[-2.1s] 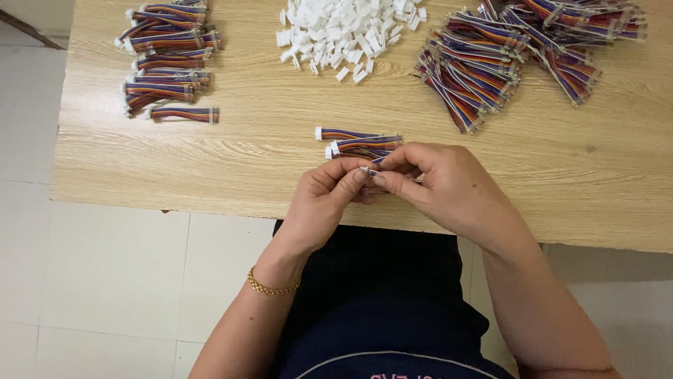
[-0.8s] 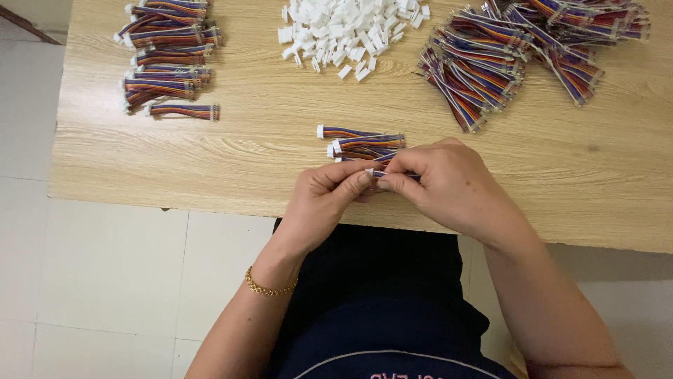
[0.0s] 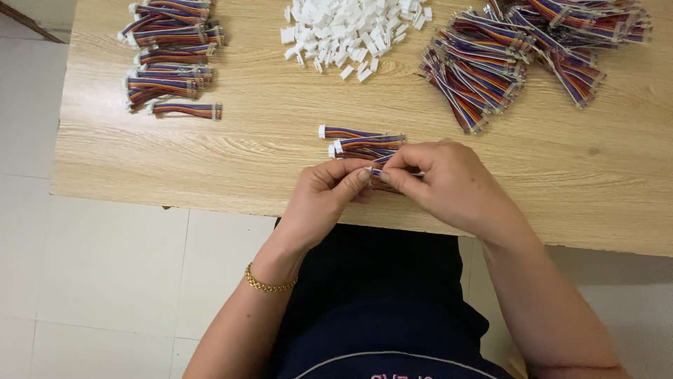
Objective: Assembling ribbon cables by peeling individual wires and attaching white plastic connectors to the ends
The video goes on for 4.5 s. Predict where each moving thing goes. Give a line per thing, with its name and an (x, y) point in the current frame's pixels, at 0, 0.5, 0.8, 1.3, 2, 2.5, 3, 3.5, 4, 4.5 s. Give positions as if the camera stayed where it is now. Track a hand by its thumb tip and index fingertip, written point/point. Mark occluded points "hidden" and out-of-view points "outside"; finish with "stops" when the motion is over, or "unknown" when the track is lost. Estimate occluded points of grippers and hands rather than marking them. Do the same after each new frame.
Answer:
multicolored ribbon cable with white connector: (408, 173) (406, 173) (406, 174) (392, 179) (400, 135) (391, 143) (393, 144) (392, 143) (388, 148) (396, 151)
left hand: (370, 170)/(378, 161) (368, 173)/(376, 165) (368, 173)/(377, 164) (369, 178)/(375, 167) (333, 132)/(354, 133) (360, 146)/(368, 152) (357, 148)/(363, 149) (357, 147)/(362, 151) (364, 151)/(371, 147) (370, 162)/(372, 152)
right hand: (386, 177)/(385, 180) (386, 175)/(384, 181) (384, 181)/(385, 184) (379, 179)/(388, 184) (406, 146)/(404, 150) (401, 156)/(399, 157) (407, 158)/(402, 162) (404, 158)/(400, 164) (387, 155)/(383, 144) (393, 158)/(392, 162)

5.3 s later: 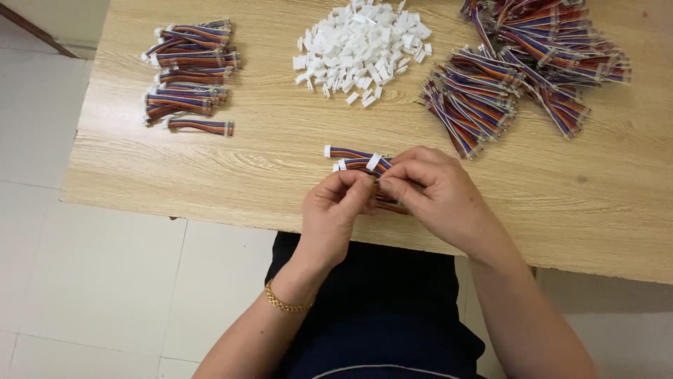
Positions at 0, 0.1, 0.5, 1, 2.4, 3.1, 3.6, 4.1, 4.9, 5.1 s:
left hand: (368, 179)/(369, 179) (367, 179)/(369, 178) (355, 167)/(360, 158) (362, 174)/(369, 166) (363, 180)/(368, 171) stops
right hand: (382, 183)/(386, 189) (383, 181)/(387, 188) (385, 183)/(388, 189) (387, 199)/(386, 202) (384, 184)/(394, 196) (385, 185)/(394, 198) (384, 183)/(389, 191) (383, 183)/(384, 181) (385, 175)/(392, 185) (386, 177)/(390, 186)

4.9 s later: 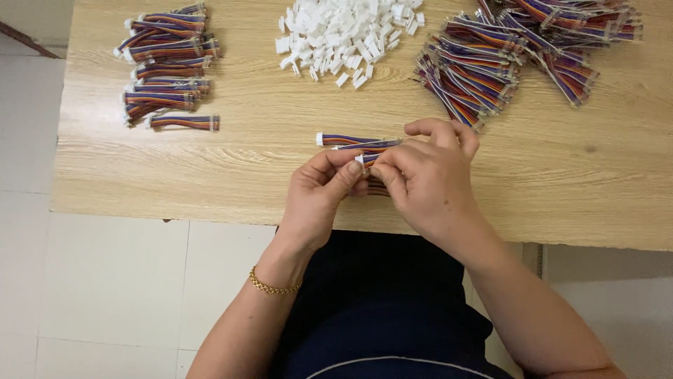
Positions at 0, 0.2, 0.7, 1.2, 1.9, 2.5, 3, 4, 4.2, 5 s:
multicolored ribbon cable with white connector: (387, 160) (387, 161) (392, 156) (424, 145) (434, 138) (428, 145) (404, 157) hidden hidden hidden
left hand: (358, 167)/(362, 155) (357, 168)/(361, 157) (364, 165)/(367, 153) (400, 149)/(404, 139) (409, 143)/(411, 132) (416, 145)/(415, 133) (364, 146)/(365, 134) (385, 203)/(380, 132) (380, 213)/(365, 113) (375, 229)/(372, 131)
right hand: (376, 162)/(385, 172) (378, 164)/(383, 173) (383, 160)/(392, 171) (418, 156)/(419, 163) (430, 143)/(433, 151) (416, 148)/(424, 155) (487, 132)/(493, 117) (418, 164)/(419, 135) (430, 157)/(440, 128) (445, 148)/(443, 121)

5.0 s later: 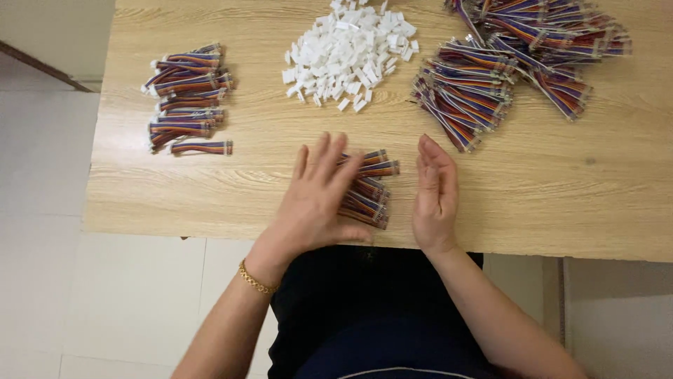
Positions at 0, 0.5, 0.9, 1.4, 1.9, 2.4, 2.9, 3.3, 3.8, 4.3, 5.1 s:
bunch of ribbon cables with white connectors: (354, 188) (266, 201) (187, 132) (192, 103) stops
multicolored ribbon cable with bare ends: hidden hidden hidden (440, 119) (457, 123) (481, 137) (489, 119) (436, 155) (411, 152) (406, 166) (404, 179)
multicolored ribbon cable with bare ends: hidden hidden hidden (438, 126) (438, 126) (438, 126) (437, 142) (458, 162) hidden hidden hidden
left hand: (369, 246)/(362, 155) (278, 202)/(285, 175) (193, 154)/(196, 122) (251, 147)/(240, 101) (347, 219)/(364, 192) (407, 204)/(406, 170) (473, 223)/(470, 170) (421, 157)/(426, 143) (413, 160)/(417, 159) (403, 166)/(408, 168) (408, 177)/(411, 177)
right hand: (431, 168)/(429, 144) (416, 171)/(413, 152) (412, 172)/(413, 156) (463, 144)/(468, 140) (491, 138)/(487, 133) (520, 133)/(528, 118) (548, 121)/(575, 96) (451, 136)/(470, 96) (427, 146)/(437, 109) (424, 156)/(430, 114) (422, 168)/(418, 123)

